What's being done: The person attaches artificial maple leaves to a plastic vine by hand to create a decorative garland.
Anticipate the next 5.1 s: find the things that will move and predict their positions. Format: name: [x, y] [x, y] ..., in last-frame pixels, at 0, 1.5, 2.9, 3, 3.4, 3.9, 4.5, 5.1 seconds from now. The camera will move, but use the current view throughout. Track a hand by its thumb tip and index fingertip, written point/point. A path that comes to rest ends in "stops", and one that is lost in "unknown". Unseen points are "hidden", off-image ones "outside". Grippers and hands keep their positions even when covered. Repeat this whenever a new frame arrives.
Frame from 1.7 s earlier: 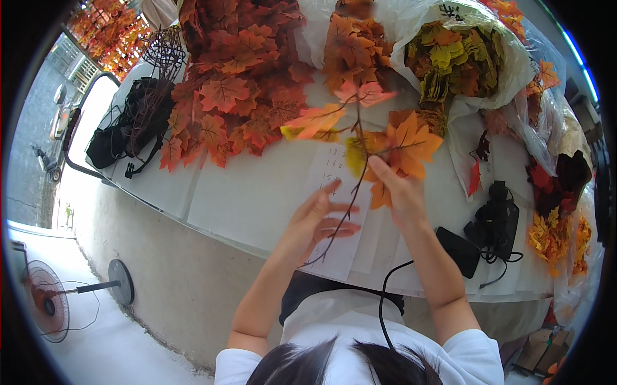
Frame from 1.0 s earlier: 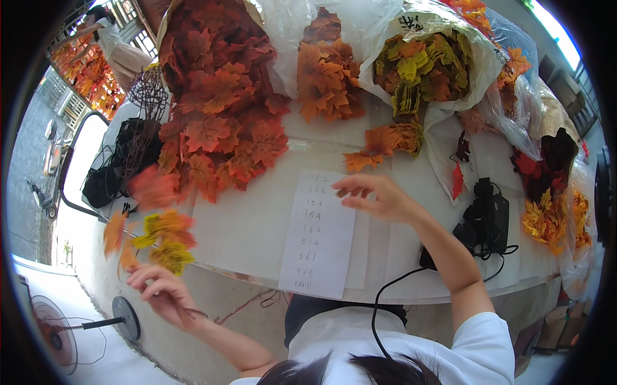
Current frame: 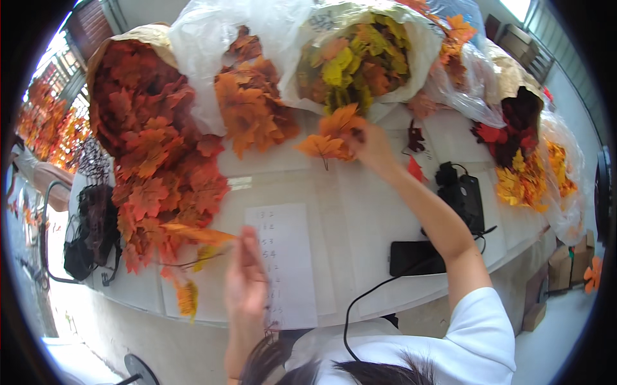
brown plastic vine with leaves: [212, 254] [196, 290] [228, 271] [229, 270] [281, 229] [316, 212] [287, 208] [318, 217]
orange-red veined leaf pair: hidden hidden [287, 248] [287, 248] [325, 224] [340, 239] [294, 219] [334, 217]
yellow maple leaf pair: hidden hidden hidden hidden hidden hidden [512, 167] [401, 305]
plain orange leaf pair: [333, 135] [299, 157] stops
left hand: [234, 243]/[241, 231] [221, 288]/[224, 282] [262, 278]/[267, 271] [267, 276]/[271, 270] [306, 261]/[300, 246] [330, 265]/[330, 258] [300, 238]/[305, 234] [340, 237]/[341, 237]
right hand: [339, 146]/[335, 135] [211, 192]/[212, 186] [275, 272]/[271, 267] [277, 273]/[272, 269] [304, 240]/[305, 242] [494, 156]/[502, 145] [515, 174]/[515, 170] [389, 273]/[389, 270]

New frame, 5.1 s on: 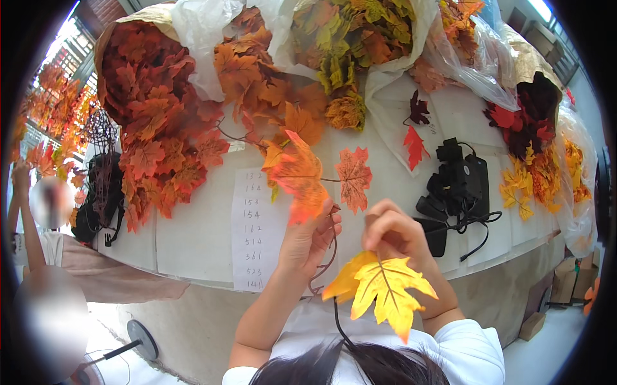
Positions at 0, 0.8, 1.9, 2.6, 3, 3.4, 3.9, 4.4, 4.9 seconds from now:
brown plastic vine with leaves: [304, 178] [287, 182] [295, 191] [288, 194] [288, 196] [288, 197] [288, 198] [300, 191] [333, 177]
orange-red veined leaf pair: [320, 179] [302, 179] [285, 210] [287, 232] [287, 233] [287, 234] [287, 239] [303, 221] [316, 169]
yellow maple leaf pair: [378, 284] [394, 222] [374, 221] [370, 216] [366, 215] [368, 218] [369, 221] [362, 208] [390, 174]
left hand: [323, 200]/[327, 201] [320, 197]/[323, 196] [316, 215]/[315, 212] [315, 212]/[317, 215] [313, 213]/[314, 213] [313, 215]/[314, 214] [316, 218]/[315, 217] [315, 213]/[318, 213] [341, 232]/[366, 226]
right hand: [370, 246]/[369, 242] [368, 208]/[367, 199] [336, 223]/[335, 217] [334, 221]/[333, 215] [331, 223]/[331, 216] [332, 222]/[331, 215] [332, 227]/[331, 220] [331, 220]/[331, 214] [358, 189]/[353, 190]

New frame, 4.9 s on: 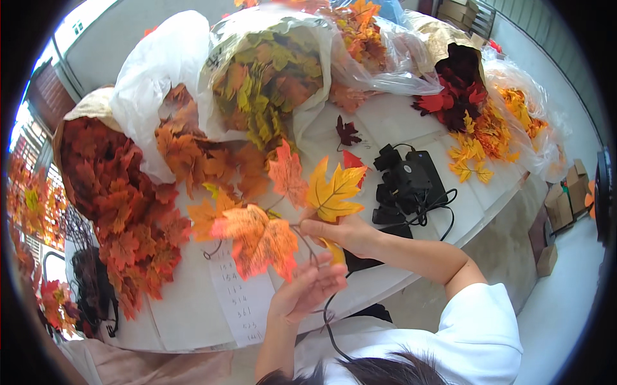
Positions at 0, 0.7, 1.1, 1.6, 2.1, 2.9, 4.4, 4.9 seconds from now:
brown plastic vine with leaves: [284, 221] [245, 208] [250, 203] [262, 215] [259, 224] [245, 219] [249, 238] [248, 236]
orange-red veined leaf pair: [268, 219] [254, 196] [268, 191] [279, 203] [274, 211] [259, 199] [272, 227] [271, 226]
yellow maple leaf pair: [333, 202] [290, 218] [297, 218] [308, 227] [305, 235] [294, 229] hidden hidden
peach and pink leaf pair: hidden hidden [389, 53] [409, 60] [397, 70] [393, 78] [312, 238] [322, 241]
left hand: [307, 266]/[328, 253] [261, 233]/[265, 227] [280, 233]/[282, 225] [293, 241]/[296, 236] [285, 247]/[288, 241] [279, 238]/[281, 234] [286, 258]/[284, 251] [284, 252]/[283, 249]
right hand: [308, 225]/[306, 226] [393, 39]/[392, 39] [401, 48]/[403, 45] [412, 62]/[420, 66] [390, 69]/[393, 70] [382, 84]/[392, 82] [299, 251]/[291, 244] [302, 250]/[303, 233]

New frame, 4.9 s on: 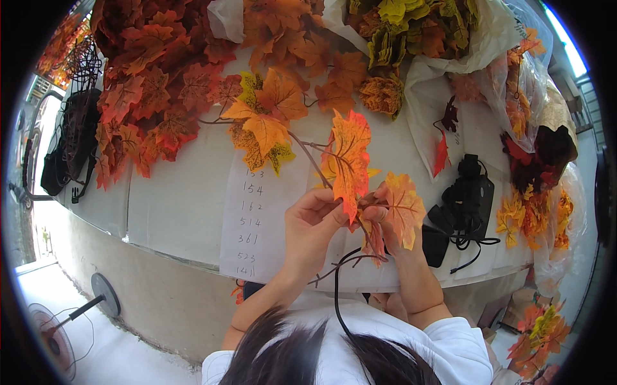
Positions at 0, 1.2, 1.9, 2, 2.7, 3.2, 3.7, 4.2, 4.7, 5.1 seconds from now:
brown plastic vine with leaves: [310, 159] [298, 157] [297, 167] [296, 166] [309, 166] [353, 128] [357, 153] [292, 147] [226, 159] [301, 146]
orange-red veined leaf pair: [347, 164] [351, 159] [346, 165] [348, 165] [344, 148] [363, 131] [389, 136] [309, 108] [214, 120] hidden
yellow maple leaf pair: hidden [320, 174] [314, 171] [314, 172] [334, 171] [347, 170] [377, 176] [299, 178] [267, 189] hidden
peach and pink leaf pair: [395, 217] [393, 210] [387, 211] [387, 211] [378, 207] [393, 185] [395, 199] [334, 192] hidden hidden
left hand: [348, 204]/[345, 197] [351, 202]/[346, 199] [348, 206]/[342, 204] [346, 207]/[340, 204] [340, 195]/[340, 197] [369, 232]/[366, 220] [318, 221]/[322, 211] [305, 248]/[313, 249] [198, 232]/[206, 219] [311, 237]/[320, 234]
right hand: [369, 212]/[378, 194] [368, 203]/[379, 190] [367, 205]/[365, 203] [364, 205]/[362, 202] [353, 199]/[354, 196] [385, 173]/[372, 176] [378, 187]/[386, 185] [323, 173]/[334, 172] [327, 97]/[327, 91] [283, 33]/[282, 26]

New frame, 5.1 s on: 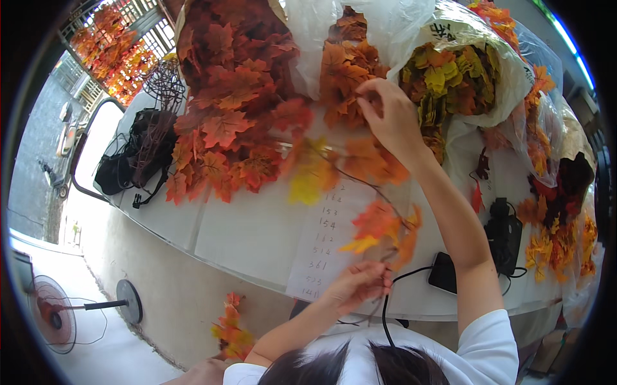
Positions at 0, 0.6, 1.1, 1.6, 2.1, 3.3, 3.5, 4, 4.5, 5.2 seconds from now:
brown plastic vine with leaves: [371, 191] [238, 305] [210, 311] [249, 302] [259, 260] [301, 270] [301, 269] [297, 266] [297, 263] [306, 256]
yellow maple leaf pair: hidden hidden hidden [269, 315] [262, 285] hidden hidden hidden hidden hidden
orange-red veined leaf pair: hidden hidden hidden [288, 135] [384, 237] [382, 260] [378, 261] [380, 250] [389, 240] [383, 242]
left hand: [374, 264]/[381, 263] [155, 365]/[158, 363] [193, 312]/[195, 305] [201, 283]/[197, 274] [297, 268]/[304, 260] [343, 279]/[351, 280] [345, 277]/[351, 276] [351, 251]/[351, 244] [344, 247]/[347, 245] [351, 259]/[355, 256]
right hand: [363, 101]/[361, 94] [276, 85]/[277, 81] [288, 148]/[285, 142] [279, 142]/[278, 132] [369, 242]/[365, 236] [364, 272]/[359, 268] [364, 270]/[359, 268] [366, 252]/[359, 247] [372, 245]/[366, 240] [372, 256]/[366, 254]

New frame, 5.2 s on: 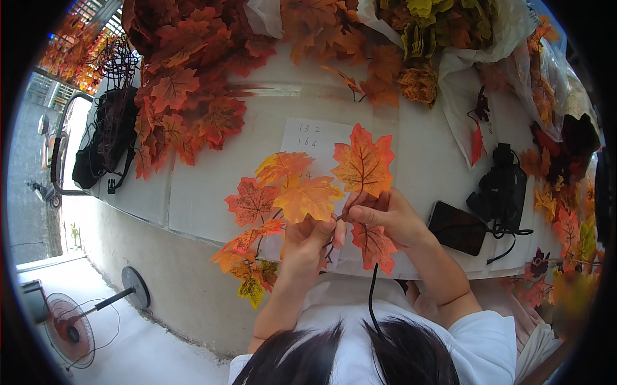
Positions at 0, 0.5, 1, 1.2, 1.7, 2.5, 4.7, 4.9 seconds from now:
brown plastic vine with leaves: [275, 217] [277, 216] [279, 214] [273, 217] [304, 208] [298, 204] [317, 217] [317, 213]
orange-red veined leaf pair: [366, 193] [362, 198] [360, 199] [355, 196] [377, 174] [335, 170] [320, 173] [320, 174]
burgundy and red leaf pair: [478, 124] [478, 124] [478, 124] [478, 124] [478, 124] [478, 124] [415, 201] [410, 196]
left hand: [327, 216]/[334, 212] [333, 222]/[338, 211] [330, 219]/[332, 204] [331, 218]/[333, 206] [335, 217]/[355, 213] [313, 183]/[314, 165] [377, 204]/[375, 204] [373, 202]/[370, 194]
right hand: [354, 210]/[348, 208] [354, 210]/[347, 214] [348, 215]/[343, 218] [346, 215]/[342, 216] [374, 177]/[357, 181] [497, 128]/[498, 127] [387, 206]/[387, 200] [383, 207]/[384, 203]

